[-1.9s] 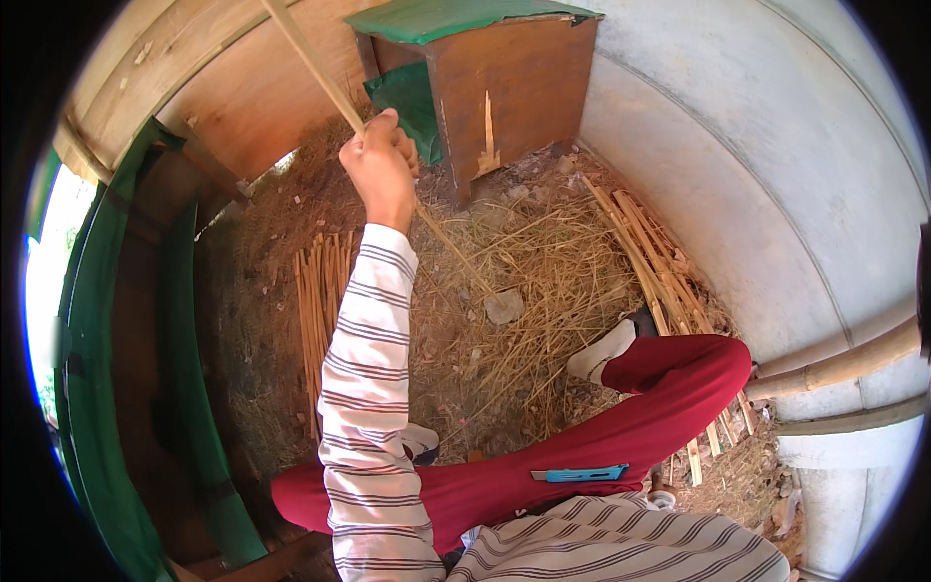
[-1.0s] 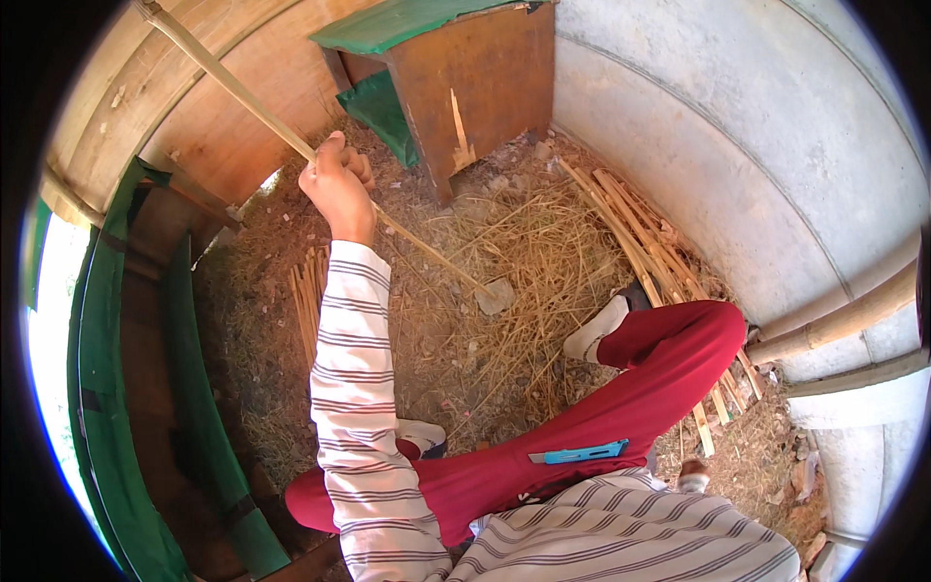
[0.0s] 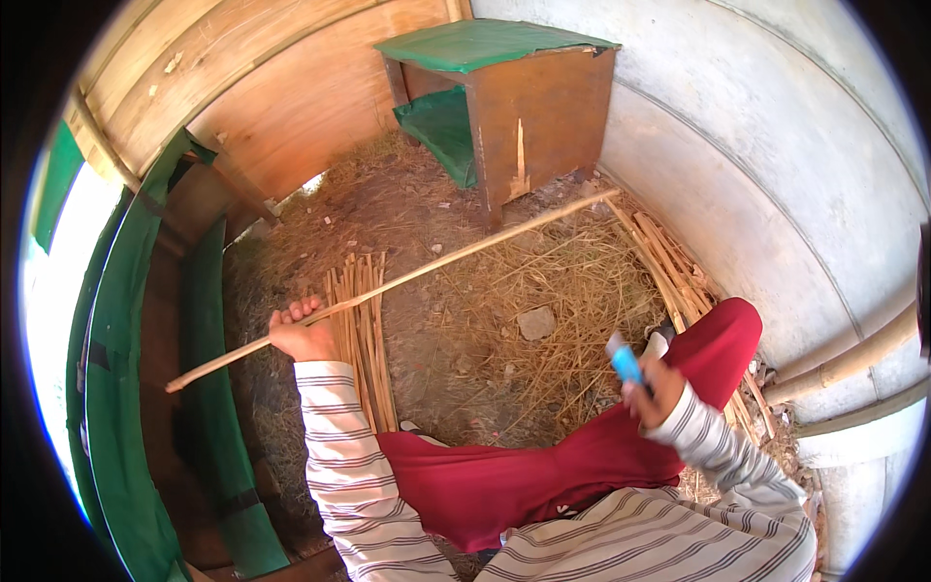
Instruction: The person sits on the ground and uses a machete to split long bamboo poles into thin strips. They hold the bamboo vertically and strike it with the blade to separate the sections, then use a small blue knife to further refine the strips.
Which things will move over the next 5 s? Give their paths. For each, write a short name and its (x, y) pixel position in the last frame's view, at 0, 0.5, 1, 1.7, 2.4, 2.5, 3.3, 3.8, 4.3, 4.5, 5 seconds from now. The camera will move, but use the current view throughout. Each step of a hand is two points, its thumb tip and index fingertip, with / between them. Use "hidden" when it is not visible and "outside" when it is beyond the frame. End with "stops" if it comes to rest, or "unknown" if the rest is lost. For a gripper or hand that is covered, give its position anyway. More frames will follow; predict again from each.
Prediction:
long bamboo strip: (393, 284) (377, 265) (393, 255) (432, 267) (496, 259) (493, 258) (483, 265) (475, 271) (472, 274) (479, 277) (496, 267)
small blue utility knife: (627, 365) (746, 40) (743, 24) (599, 238) (632, 225) (632, 224) (634, 231) (636, 237) (638, 238) (644, 237) (653, 233)
left hand: (275, 306)/(289, 317) (277, 302)/(294, 294) (293, 287)/(308, 284) (311, 293)/(323, 306) (431, 289)/(443, 295) (432, 290)/(443, 296) (439, 291)/(437, 293) (443, 294)/(440, 297) (448, 296)/(445, 301) (455, 301)/(453, 303) (470, 305)/(469, 307)
right hand: (629, 383)/(636, 374) (721, 3)/(716, 7) (702, 1)/outside (577, 209)/(569, 220) (611, 196)/(608, 202) (613, 195)/(607, 202) (609, 207)/(608, 207) (611, 213)/(608, 214) (613, 213)/(610, 216) (618, 211)/(616, 215) (627, 204)/(626, 204)

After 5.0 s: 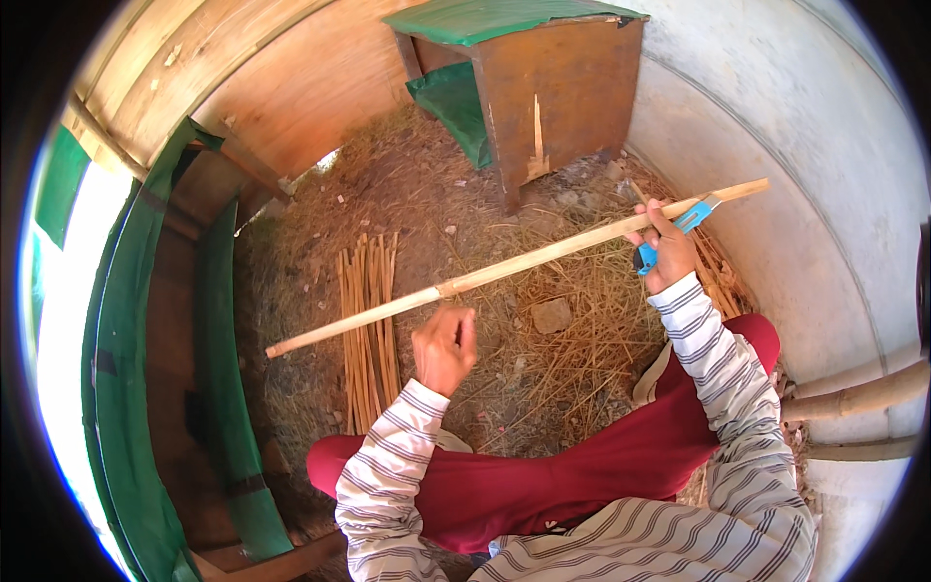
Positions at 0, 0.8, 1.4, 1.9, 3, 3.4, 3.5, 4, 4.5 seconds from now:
long bamboo strip: (502, 269) (584, 219) (654, 200) (652, 200) (600, 187) (589, 184) (580, 190) (553, 219) (572, 246)
small blue utility knife: (678, 233) (669, 214) (660, 213) (654, 213) (746, 193) (753, 195) (751, 197) (747, 204) (775, 207)
left hand: (471, 314)/(469, 317) (531, 284)/(511, 245) (658, 187)/(659, 179) (656, 189)/(660, 181) (376, 258)/(392, 256) (411, 331)/(416, 334) (411, 329)/(411, 333) (370, 308)/(347, 306) (306, 333)/(315, 325)
right hand: (651, 204)/(650, 204) (630, 195)/(629, 187) (615, 210)/(618, 231) (608, 216)/(611, 233) (728, 162)/(724, 160) (741, 162)/(734, 163) (738, 163)/(730, 164) (741, 167)/(732, 168) (778, 171)/(768, 171)

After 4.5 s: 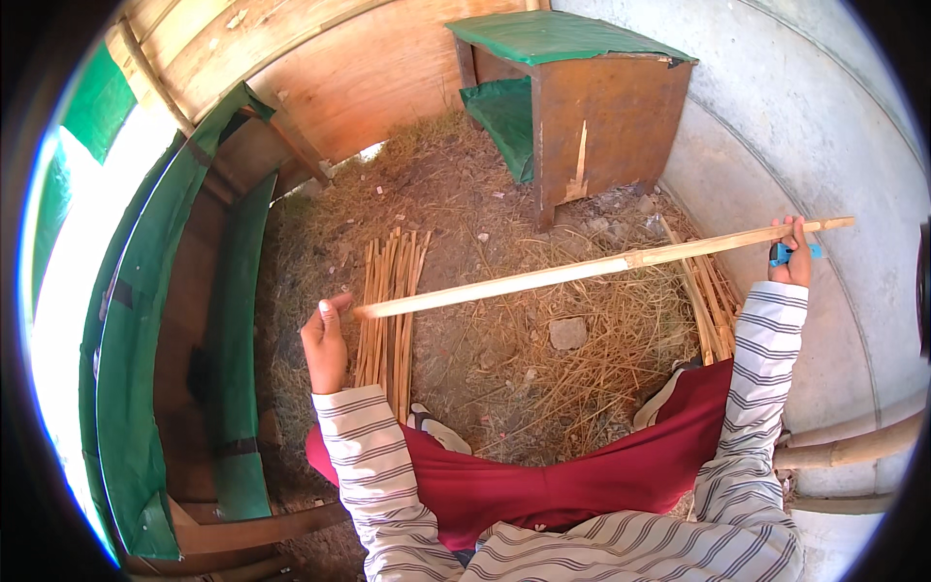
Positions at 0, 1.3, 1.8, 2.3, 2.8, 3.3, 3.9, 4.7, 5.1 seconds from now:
long bamboo strip: (599, 266) (610, 268) (630, 267) (633, 265) (648, 246) (608, 240) (637, 231) (595, 285) (562, 299)
small blue utility knife: (794, 253) (793, 255) (793, 257) (793, 258) (730, 257) (700, 241) (689, 250) (683, 240) (612, 278)
left hand: (337, 300)/(346, 296) (395, 308)/(390, 304) (402, 315)/(394, 308) (337, 309)/(337, 306) (468, 283)/(447, 257) (595, 263)/(585, 238) (636, 263)/(632, 213) (557, 346)/(539, 357) (534, 347)/(544, 359)
right hand: (800, 219)/(791, 219) (804, 220)/(793, 220) (801, 219)/(791, 219) (800, 221)/(790, 221) (726, 219)/(714, 227) (694, 203)/(679, 212) (665, 221)/(652, 232) (671, 211)/(654, 221) (613, 287)/(614, 287)

